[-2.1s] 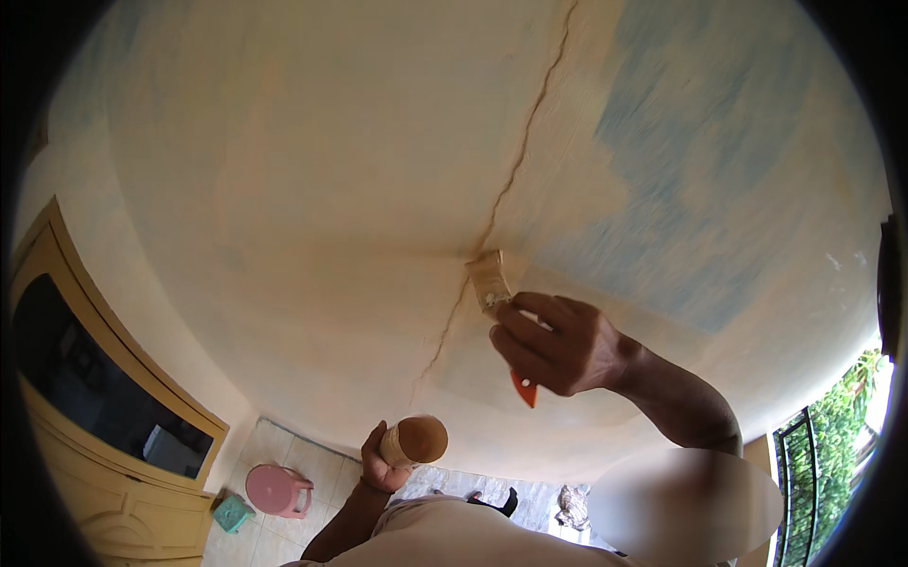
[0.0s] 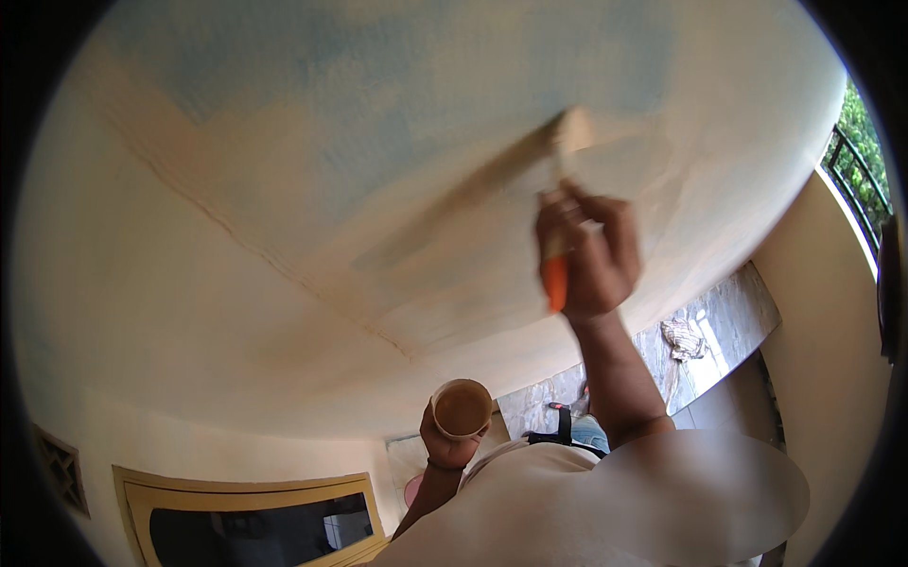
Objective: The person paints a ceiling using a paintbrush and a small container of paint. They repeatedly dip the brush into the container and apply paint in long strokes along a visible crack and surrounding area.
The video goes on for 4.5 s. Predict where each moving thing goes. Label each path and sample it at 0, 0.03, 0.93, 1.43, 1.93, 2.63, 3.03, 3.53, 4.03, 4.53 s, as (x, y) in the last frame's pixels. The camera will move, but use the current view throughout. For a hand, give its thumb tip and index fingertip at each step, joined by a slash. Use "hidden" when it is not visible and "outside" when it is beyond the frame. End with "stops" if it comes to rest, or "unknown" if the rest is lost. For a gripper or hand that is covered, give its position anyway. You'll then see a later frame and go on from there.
paintbrush with orange-tipped handle: (562, 206) (518, 225) (504, 215) (620, 149) (726, 147) (330, 326) (629, 158) (319, 296) (330, 258) (414, 234)
right hand: (550, 203)/(560, 202) (520, 225)/(530, 223) (495, 216)/(506, 197) (603, 143)/(613, 135) (725, 146)/(733, 147) (345, 321)/(336, 316) (596, 139)/(610, 131) (317, 285)/(301, 283) (337, 269)/(310, 263) (393, 236)/(388, 235)

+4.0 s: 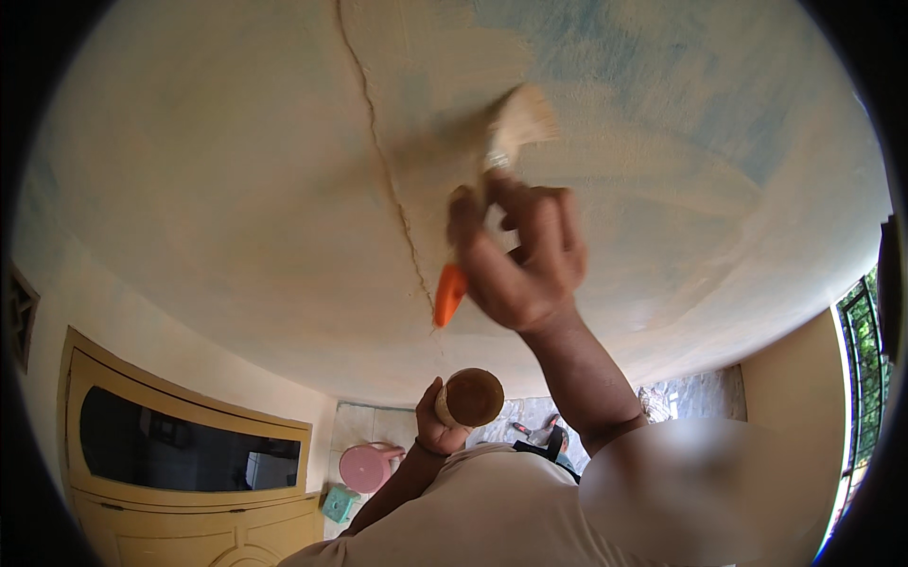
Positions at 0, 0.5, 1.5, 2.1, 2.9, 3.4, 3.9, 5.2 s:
paintbrush with orange-tipped handle: (485, 201) (631, 221) (686, 179) (745, 187) (568, 181) (716, 178) (719, 261) (547, 225)
left hand: (434, 381)/(466, 375) (430, 382)/(462, 376) (425, 385)/(455, 377) (426, 385)/(455, 378) (435, 380)/(462, 374) (434, 379)/(464, 372) (427, 386)/(457, 379) (416, 387)/(447, 380)
right hand: (478, 215)/(472, 195) (597, 213)/(616, 211) (698, 184)/(708, 183) (755, 194)/(762, 193) (552, 156)/(559, 140) (681, 155)/(698, 157) (710, 267)/(725, 268) (525, 224)/(524, 221)

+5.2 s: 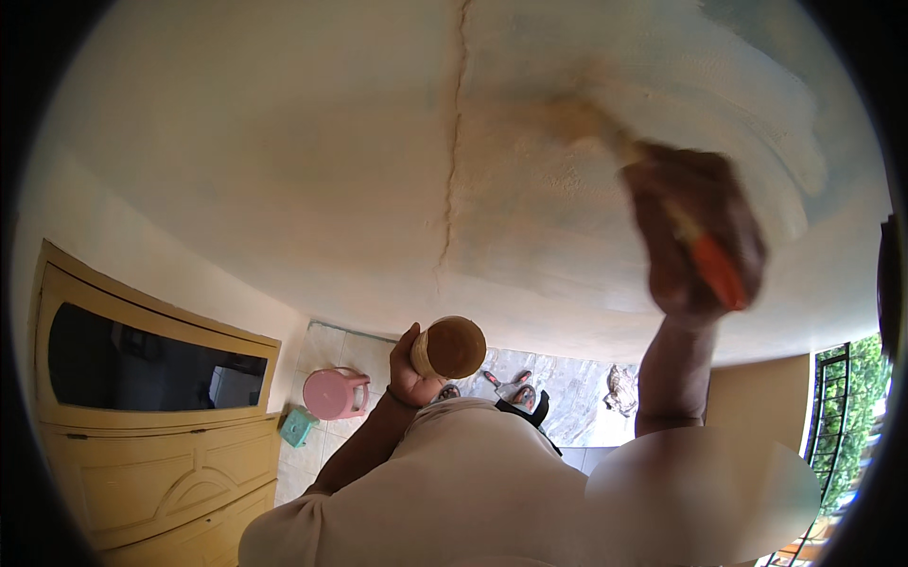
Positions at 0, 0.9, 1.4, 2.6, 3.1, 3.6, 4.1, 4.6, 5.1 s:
paintbrush with orange-tipped handle: (660, 196) (575, 251) (737, 251) (782, 288) (813, 288) (725, 277) (583, 301) (552, 299) (729, 193)
left hand: (412, 324)/(447, 323) (413, 327)/(444, 321) (418, 324)/(452, 321) (426, 321)/(457, 318) (432, 321)/(463, 320) (426, 324)/(459, 323) (426, 324)/(458, 321) (423, 325)/(456, 321) (415, 327)/(449, 324)
right hand: (628, 184)/(641, 182) (581, 272)/(580, 265) (727, 264)/(732, 261) (768, 287)/(774, 287) (794, 279)/(803, 280) (705, 275)/(716, 273) (582, 300)/(587, 296) (557, 300)/(557, 296) (712, 201)/(724, 205)

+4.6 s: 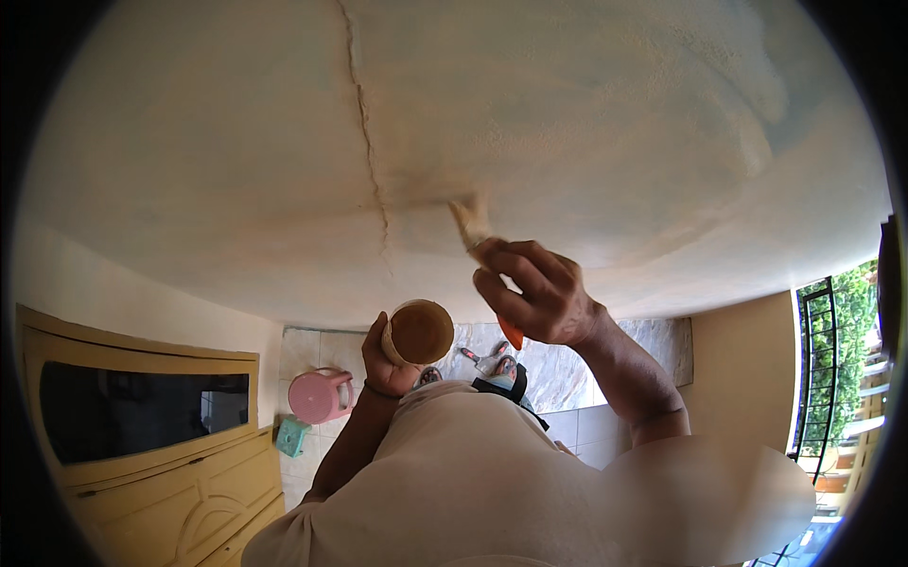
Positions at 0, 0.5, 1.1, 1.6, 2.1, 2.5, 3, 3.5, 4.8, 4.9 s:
paintbrush with orange-tipped handle: (491, 269) (658, 128) (684, 67) (793, 110) (696, 73) (432, 268) (423, 284) (588, 217) (653, 275) (651, 293)
small paint cup: (418, 333) (410, 333) (399, 326) (401, 326) (405, 330) (400, 333) (396, 335) (390, 335) (506, 334) (509, 333)
left hand: (377, 316)/(409, 306) (371, 320)/(403, 310) (360, 315)/(390, 302) (362, 315)/(392, 301) (362, 317)/(392, 304) (357, 323)/(390, 310) (353, 325)/(379, 314) (350, 324)/(377, 309) (470, 312)/(500, 303) (475, 313)/(504, 303)
right hand: (497, 268)/(494, 265) (640, 139)/(654, 141) (661, 77)/(681, 62) (738, 85)/(757, 83) (598, 63)/(631, 54) (448, 281)/(436, 271) (437, 291)/(424, 286) (576, 241)/(583, 240) (654, 283)/(659, 281) (652, 293)/(656, 291)

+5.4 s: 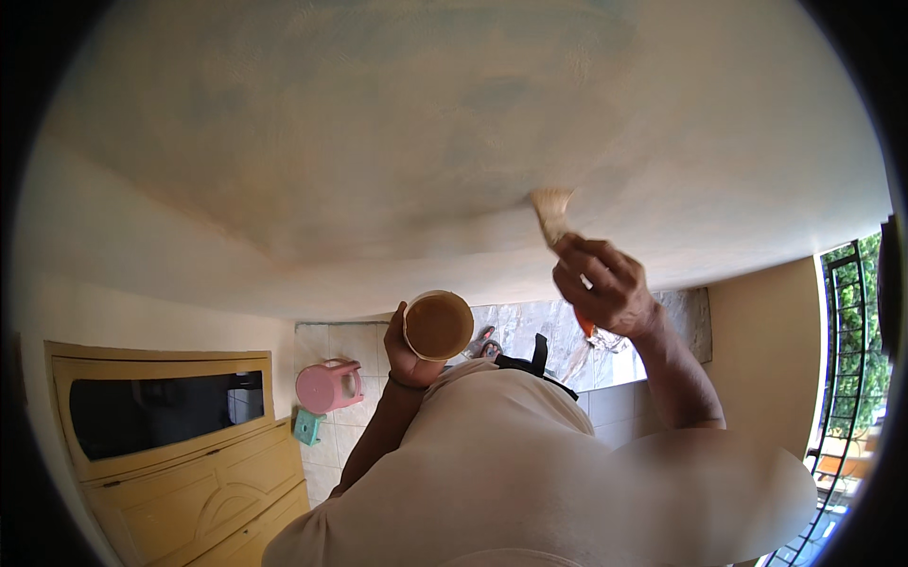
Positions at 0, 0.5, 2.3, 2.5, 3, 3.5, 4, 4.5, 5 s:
paintbrush with orange-tipped handle: (567, 262) (650, 192) (658, 122) (484, 264) (505, 215) (614, 173) (488, 276) (484, 275) (159, 249)
small paint cup: (437, 325) (442, 325) (429, 315) (417, 320) (406, 322) (396, 322) (379, 334) (357, 337) (329, 338)
left hand: (399, 307)/(430, 298) (398, 310)/(428, 297) (390, 293)/(423, 286) (379, 298)/(413, 290) (371, 302)/(399, 296) (359, 303)/(387, 296) (343, 310)/(381, 301) (329, 307)/(368, 307) (302, 307)/(337, 306)
right hand: (571, 266)/(570, 267) (637, 215)/(643, 217) (626, 134)/(624, 123) (491, 270)/(490, 268) (498, 236)/(496, 235) (580, 182)/(585, 181) (502, 271)/(503, 266) (502, 277)/(506, 268) (155, 246)/(137, 239)

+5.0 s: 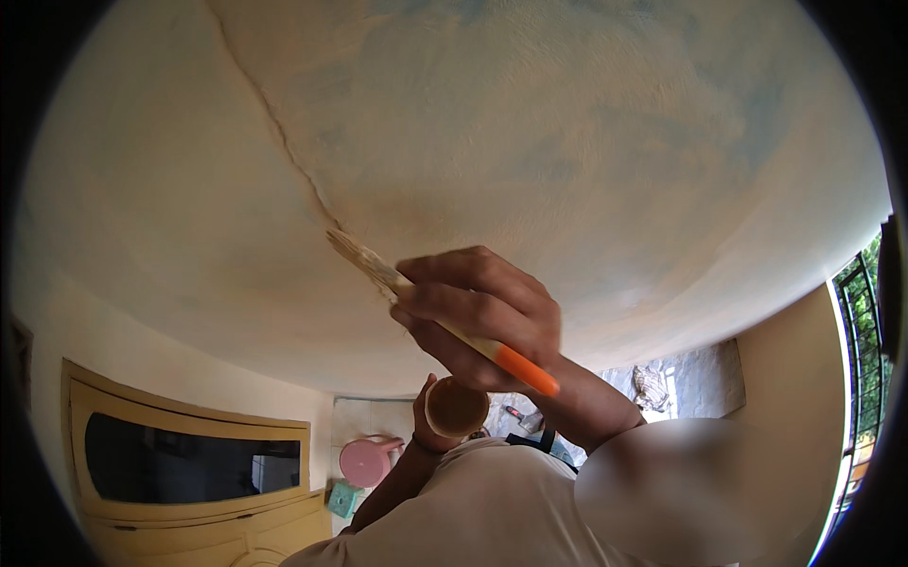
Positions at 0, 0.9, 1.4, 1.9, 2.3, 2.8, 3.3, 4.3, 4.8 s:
paintbrush with orange-tipped handle: (437, 312) (579, 275) (793, 222) (796, 157) (740, 159) (831, 169) (717, 102) (812, 158) (713, 210)
small paint cup: (457, 408) (448, 404) (446, 404) (448, 406) (443, 404) (439, 400) (449, 400) stops
right hand: (406, 307)/(416, 296) (560, 258)/(578, 252) (776, 187)/(793, 196) (803, 158)/(807, 154) (712, 111)/(732, 112) (821, 149)/(831, 153) (700, 98)/(700, 102) (796, 132)/(808, 139) (703, 198)/(713, 194)

